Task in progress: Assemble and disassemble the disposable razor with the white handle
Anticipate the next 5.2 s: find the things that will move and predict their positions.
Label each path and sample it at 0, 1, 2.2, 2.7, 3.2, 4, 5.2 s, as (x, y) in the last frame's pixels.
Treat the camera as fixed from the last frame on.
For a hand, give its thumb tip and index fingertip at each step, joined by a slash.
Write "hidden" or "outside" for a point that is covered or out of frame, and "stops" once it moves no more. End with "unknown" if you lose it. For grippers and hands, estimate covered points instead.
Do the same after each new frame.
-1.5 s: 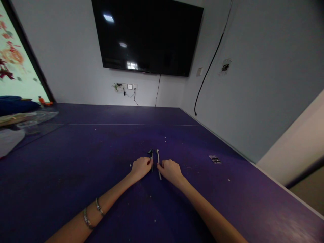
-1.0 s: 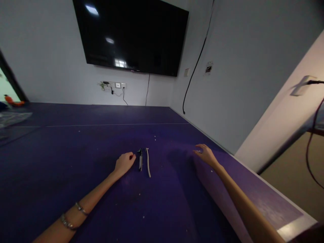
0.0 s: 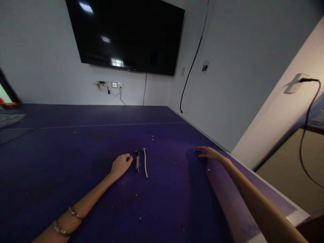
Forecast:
grey and black razor handle: (138, 162) (138, 162) (138, 162) (138, 162) (138, 162) (130, 156) (124, 158)
clear tray of razor cartridges: (198, 153) (151, 157) stops
left hand: (132, 157)/(130, 162) (132, 159)/(132, 162) (122, 152)/(121, 149) (118, 154)/(116, 149) (133, 154)/(131, 155) (133, 148)/(134, 153) (129, 149)/(131, 154)
right hand: (200, 155)/(197, 150) (153, 161)/(153, 152) (164, 151)/(163, 147) unknown

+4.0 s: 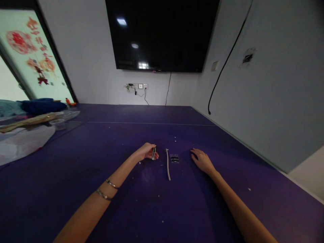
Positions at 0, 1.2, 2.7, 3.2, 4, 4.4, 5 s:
grey and black razor handle: (153, 154) (148, 155) (163, 150) (165, 151) (167, 153) (166, 152) (164, 151)
white toothbrush: (168, 164) (168, 164) (184, 142) (185, 148) (183, 147) stops
left hand: (156, 147)/(157, 152) (152, 147)/(154, 152) (167, 152)/(165, 150) (170, 155)/(168, 153) (171, 156)/(168, 155) (170, 155)/(167, 154) (170, 155)/(167, 152)
right hand: (192, 155)/(190, 151) (192, 155)/(190, 151) (189, 148)/(184, 145) (188, 151)/(184, 148) stops

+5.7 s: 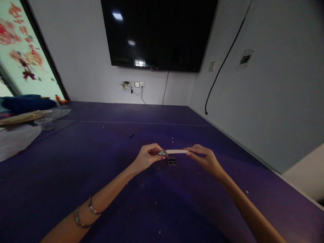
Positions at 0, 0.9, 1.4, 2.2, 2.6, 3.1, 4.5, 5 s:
grey and black razor handle: (161, 154) (158, 152) (160, 149) (164, 148) (163, 148) (158, 146) (156, 145) (158, 159)
white toothbrush: (183, 151) (189, 138) (172, 158) (174, 164) (171, 165) (167, 165) (182, 145) (175, 150)
left hand: (167, 159)/(164, 155) (163, 152)/(161, 150) (158, 146)/(163, 151) (163, 150)/(166, 154) (163, 150)/(165, 152) (161, 148)/(162, 150) (156, 144)/(161, 149) (160, 151)/(163, 158)
right hand: (188, 154)/(183, 150) (189, 148)/(188, 149) (173, 163)/(169, 169) (174, 170)/(169, 176) (172, 170)/(167, 175) (167, 167)/(163, 172) (182, 148)/(177, 159) (178, 148)/(183, 162)

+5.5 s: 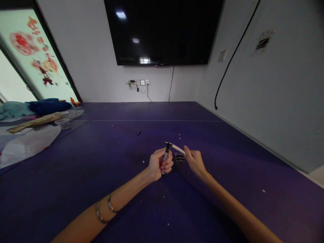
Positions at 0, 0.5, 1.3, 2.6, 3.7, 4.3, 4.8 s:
white toothbrush: (181, 151) (181, 149) (182, 142) (168, 159) (178, 156) (187, 141) (178, 148)
left hand: (168, 149)/(170, 157) (167, 148)/(168, 157) (165, 146)/(165, 154) (164, 144)/(165, 153) (163, 144)/(164, 152) (164, 146)/(166, 154) (165, 147)/(165, 160)
right hand: (184, 147)/(189, 160) (183, 146)/(188, 160) (185, 144)/(184, 157) (168, 166)/(166, 173) (177, 161)/(174, 163) (188, 139)/(190, 149) (180, 146)/(186, 155)

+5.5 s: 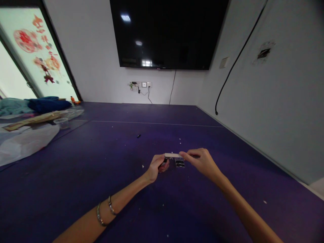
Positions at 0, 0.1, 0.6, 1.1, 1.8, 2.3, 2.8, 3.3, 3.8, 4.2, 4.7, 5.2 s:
grey and black razor handle: (165, 160) (163, 160) (162, 159) (166, 167) (164, 166) (165, 169) (166, 169) (166, 171) (165, 169) (165, 168) (166, 159) (161, 151)
white toothbrush: (179, 155) (183, 154) (185, 152) (176, 153) (179, 154) (176, 156) (179, 154) (174, 157) (178, 155) (178, 155) (183, 146) (176, 174)
left hand: (165, 154)/(165, 168) (164, 153)/(164, 167) (163, 150)/(164, 162) (165, 158)/(167, 163) (163, 159)/(165, 163) (164, 161)/(166, 165) (165, 161)/(167, 166) (165, 162)/(168, 167) (164, 161)/(166, 166) (164, 160)/(166, 165) (167, 151)/(169, 158) (167, 146)/(166, 149)
right hand: (182, 153)/(188, 163) (184, 153)/(189, 163) (187, 151)/(190, 159) (180, 152)/(179, 156) (181, 154)/(181, 157) (180, 154)/(180, 157) (180, 154)/(180, 156) (179, 155)/(178, 157) (180, 154)/(179, 157) (181, 154)/(180, 157) (183, 151)/(180, 151) (174, 165)/(177, 174)

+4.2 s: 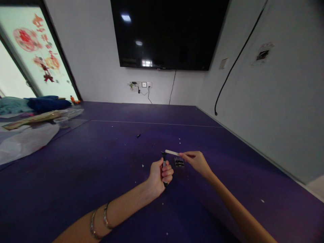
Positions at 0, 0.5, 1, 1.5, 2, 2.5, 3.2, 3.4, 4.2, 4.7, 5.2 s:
grey and black razor handle: (165, 167) (166, 159) (161, 150) (161, 151) (162, 152) (165, 158) (161, 154) (160, 154) (170, 158) stops
white toothbrush: (178, 154) (182, 145) (176, 173) (172, 179) stops
black razor cartridge: hidden hidden hidden hidden hidden (178, 161) (175, 154) (173, 153) (172, 149) stops
left hand: (164, 159)/(166, 164) (167, 151)/(169, 157) (166, 145)/(166, 149) (166, 145)/(165, 148) (167, 145)/(168, 149) (170, 155)/(173, 155) (166, 151)/(168, 151) (165, 150)/(166, 150) (175, 162)/(176, 160) stops
right hand: (180, 154)/(180, 157) (183, 150)/(179, 150) (174, 165)/(176, 174) (170, 171)/(174, 175) (182, 158)/(180, 158) (181, 162)/(178, 161) (178, 155)/(176, 155) (176, 155)/(173, 153) (177, 150)/(172, 146) (177, 151)/(171, 146) (177, 152)/(171, 148)

